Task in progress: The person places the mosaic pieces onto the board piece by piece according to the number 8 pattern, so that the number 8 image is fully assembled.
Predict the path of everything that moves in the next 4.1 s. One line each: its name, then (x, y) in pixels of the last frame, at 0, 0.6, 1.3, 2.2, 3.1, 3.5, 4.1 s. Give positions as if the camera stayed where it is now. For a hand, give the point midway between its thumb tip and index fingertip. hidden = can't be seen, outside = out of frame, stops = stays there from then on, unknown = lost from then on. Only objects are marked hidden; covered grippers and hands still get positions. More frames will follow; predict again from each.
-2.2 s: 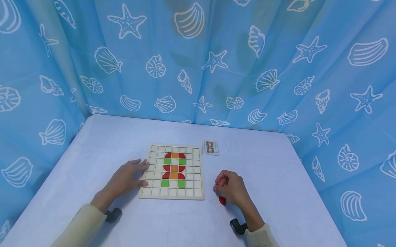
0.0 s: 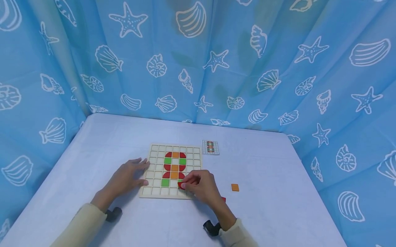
red quarter-circle mosaic tile: (182, 185) (167, 191) stops
orange square mosaic tile: (235, 187) (235, 187) (235, 187) hidden (234, 186) (225, 185) (198, 184)
right hand: (185, 181) (171, 185) (171, 184) (219, 178) (236, 183) (227, 181) (202, 180)

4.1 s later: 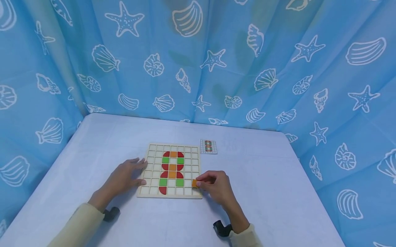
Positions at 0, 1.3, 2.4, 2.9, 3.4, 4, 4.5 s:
orange square mosaic tile: (196, 183) (170, 190) stops
red quarter-circle mosaic tile: (220, 199) (220, 199) (220, 199) (220, 199) (218, 199) (228, 186) (222, 191)
right hand: (199, 179) (175, 185) (214, 186) (222, 194) (221, 195) (225, 187) (224, 188)

